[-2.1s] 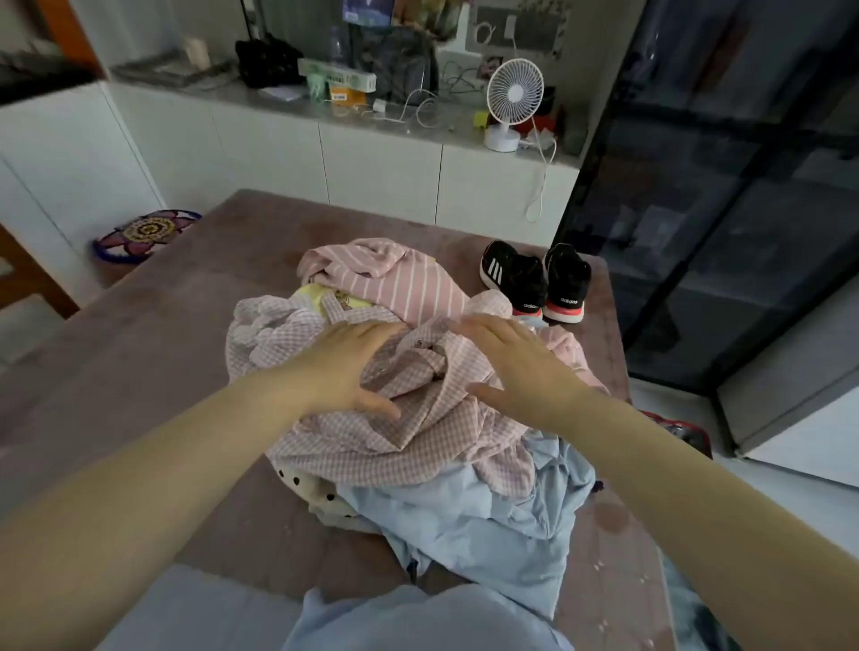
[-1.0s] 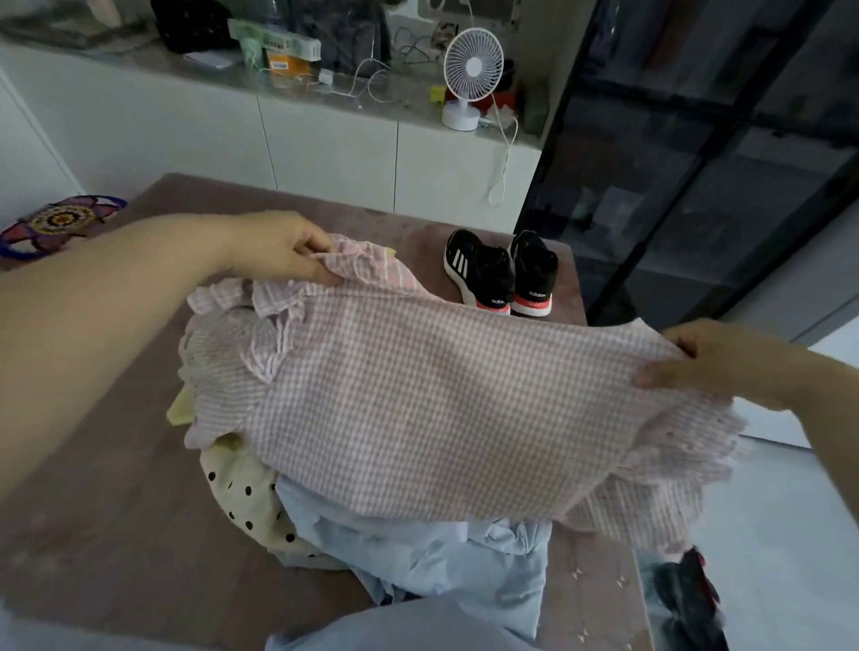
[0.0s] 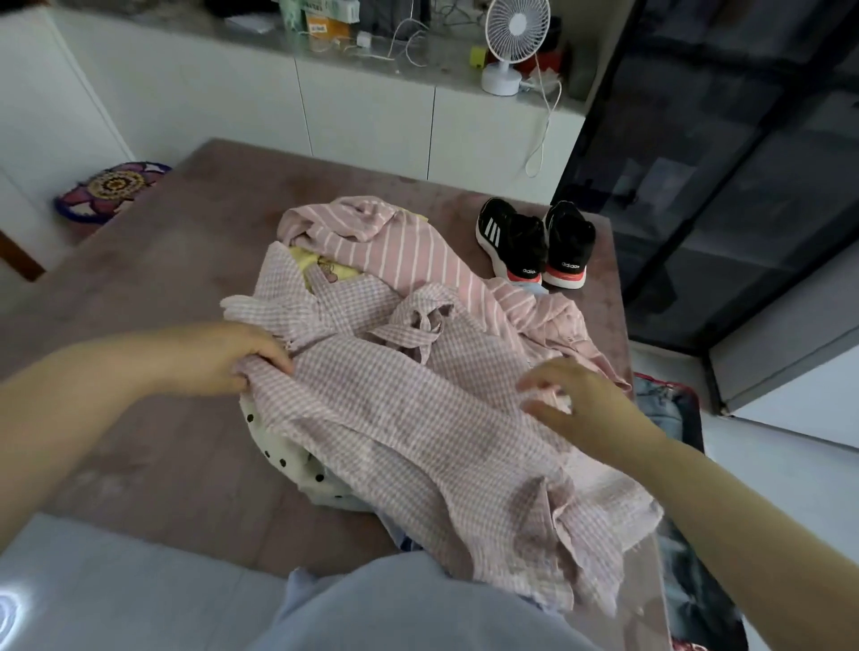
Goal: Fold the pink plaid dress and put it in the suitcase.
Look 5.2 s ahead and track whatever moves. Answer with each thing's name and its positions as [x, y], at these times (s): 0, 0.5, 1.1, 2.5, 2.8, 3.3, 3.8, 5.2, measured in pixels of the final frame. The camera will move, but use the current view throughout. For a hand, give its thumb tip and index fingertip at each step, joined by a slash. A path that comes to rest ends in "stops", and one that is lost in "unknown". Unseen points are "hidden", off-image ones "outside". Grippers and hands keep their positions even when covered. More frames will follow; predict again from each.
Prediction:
pink plaid dress: [436, 430] [436, 418] [483, 388] [447, 348] [448, 370] [449, 384] [455, 309] [483, 323]
left hand: [253, 392]/[299, 380] [295, 350]/[296, 323] [445, 185]/[483, 149] [306, 205]/[310, 193] [335, 243]/[333, 218] [308, 308]/[290, 295] [329, 175]/[303, 181] [440, 357]/[447, 367]
right hand: [518, 405]/[510, 391] [589, 320]/[596, 344] [557, 454]/[553, 449] [635, 417]/[639, 423] [570, 376]/[599, 391] [468, 280]/[464, 279] [581, 184]/[606, 203] [652, 329]/[647, 329]

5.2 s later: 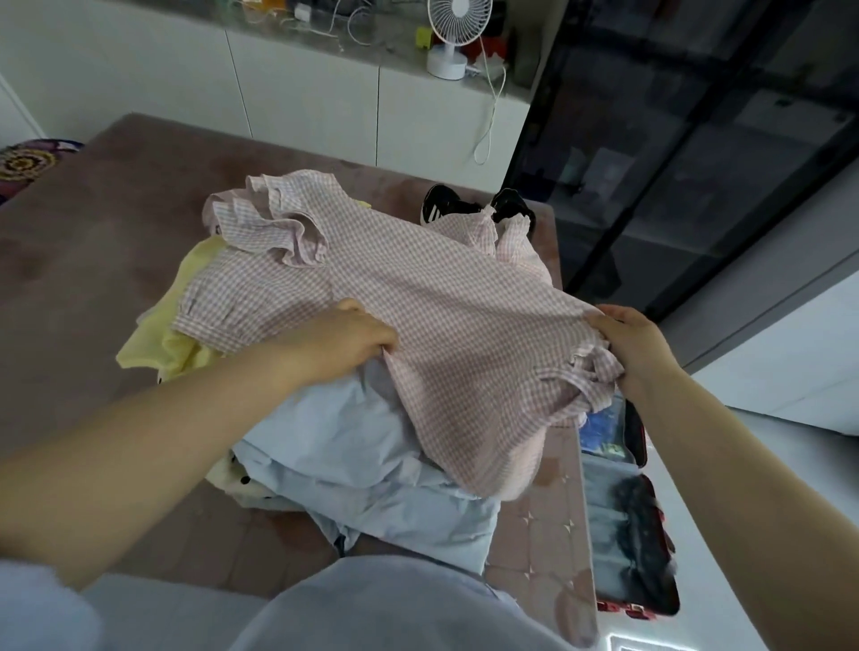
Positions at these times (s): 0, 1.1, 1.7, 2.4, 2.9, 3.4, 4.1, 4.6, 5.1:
pink plaid dress: [423, 309] [400, 332] [407, 335] [420, 329] [397, 332] [398, 337] [406, 384] [401, 386] [381, 373]
left hand: [381, 344]/[389, 354] [390, 425]/[414, 414] [482, 431]/[505, 388] [473, 391]/[457, 394] [406, 342]/[384, 347] [296, 395]/[264, 381] [290, 423]/[275, 390] [232, 341]/[208, 316] [142, 254]/[150, 256]
right hand: [587, 313]/[584, 313] [495, 470]/[493, 467] [539, 422]/[540, 428] [585, 376]/[580, 373] [502, 291]/[495, 271] [545, 399]/[549, 415] [539, 469]/[563, 424] [374, 397]/[389, 360] [300, 344]/[319, 353]

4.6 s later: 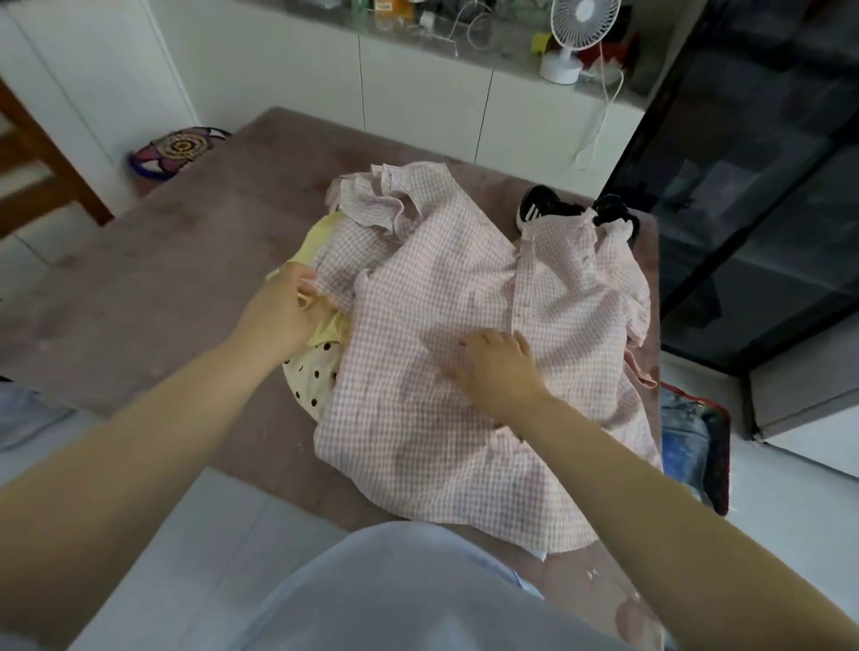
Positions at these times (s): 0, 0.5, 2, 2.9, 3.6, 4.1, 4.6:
pink plaid dress: [470, 356] [452, 341] [473, 339] [468, 347] [469, 329] [459, 347] [476, 322]
left hand: [331, 293]/[313, 271] [269, 213]/[272, 217] [370, 175]/[321, 139] [423, 252]/[428, 231] unknown
right hand: [445, 362]/[460, 332] [386, 304]/[399, 317] [614, 298]/[607, 315] [538, 296]/[525, 273] [502, 243]/[519, 251] [521, 237]/[545, 266] [584, 247]/[588, 229]

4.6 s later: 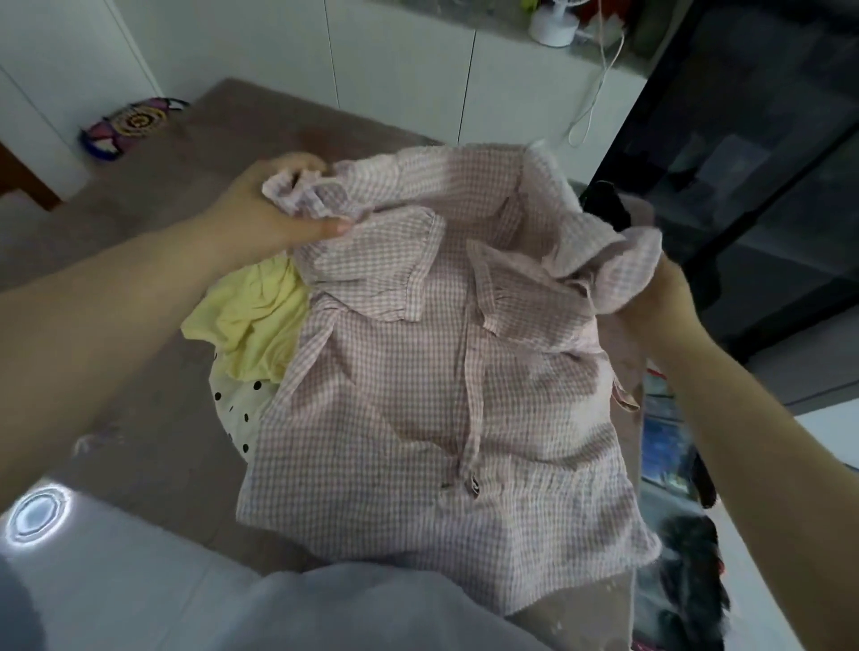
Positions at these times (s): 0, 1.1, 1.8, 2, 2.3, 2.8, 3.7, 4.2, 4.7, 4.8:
pink plaid dress: [450, 376] [446, 493] [434, 500] [431, 502] [422, 429] [413, 418] [421, 451] [418, 474] [418, 424] [430, 408]
left hand: [353, 225]/[342, 178] [268, 561]/[317, 514] [353, 385]/[353, 345] [332, 367]/[321, 362] [312, 259]/[307, 266] [300, 251]/[300, 250] [260, 541]/[285, 524] [288, 333]/[293, 301] [279, 267]/[279, 269] [297, 255]/[284, 265]
right hand: [587, 282]/[593, 255] [638, 565]/[609, 563] [569, 436]/[583, 387] [587, 451]/[604, 442] [606, 365]/[626, 359] [514, 534]/[501, 491] [595, 568]/[580, 556] [568, 412]/[567, 384] [620, 366]/[627, 368] [615, 337]/[631, 354]

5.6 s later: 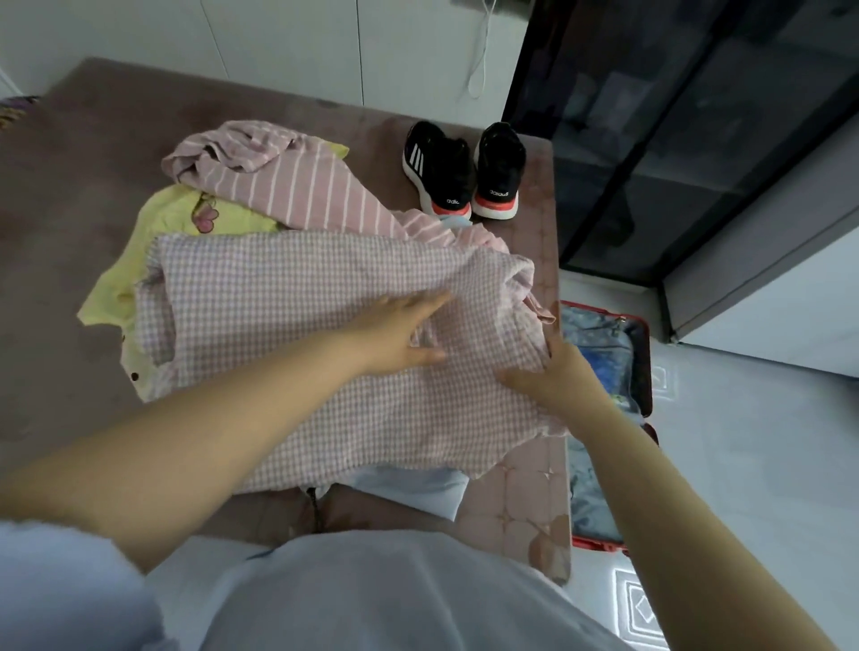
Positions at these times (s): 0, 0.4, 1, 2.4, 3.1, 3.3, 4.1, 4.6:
pink plaid dress: [349, 349] [295, 379] [209, 367] [373, 365] [358, 362] [355, 343] [407, 297] [407, 302]
left hand: [449, 352]/[450, 288] [414, 264]/[375, 208] [167, 235]/[166, 209] [301, 420]/[346, 383] [294, 509]/[339, 365] [346, 463]/[330, 356] [343, 358]/[410, 262] [359, 226]/[338, 247]
right hand: [497, 370]/[522, 323] [307, 385]/[293, 303] [255, 432]/[257, 362] [476, 471]/[471, 398] [455, 368]/[443, 375] [444, 330]/[448, 347] [487, 320]/[485, 333] [491, 332]/[484, 352]

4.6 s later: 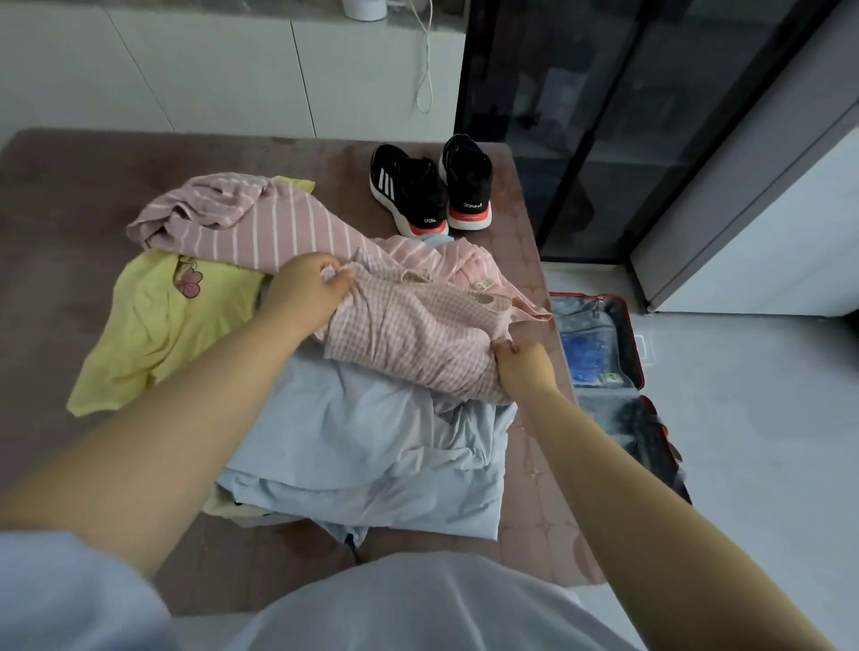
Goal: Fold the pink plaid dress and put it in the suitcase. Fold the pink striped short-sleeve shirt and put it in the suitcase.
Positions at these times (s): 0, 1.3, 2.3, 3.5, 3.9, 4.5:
pink plaid dress: [416, 333] [730, 471] [547, 422] [598, 431] stops
left hand: [353, 265]/[337, 290] [677, 441]/[676, 447] [536, 418]/[540, 406] [695, 402]/[672, 364] [512, 491]/[480, 440] [409, 354]/[376, 300]
right hand: [497, 344]/[493, 364] [834, 474]/[786, 481] [572, 418]/[583, 413] [698, 408]/[682, 367] [565, 454]/[555, 403] [476, 333]/[466, 296]

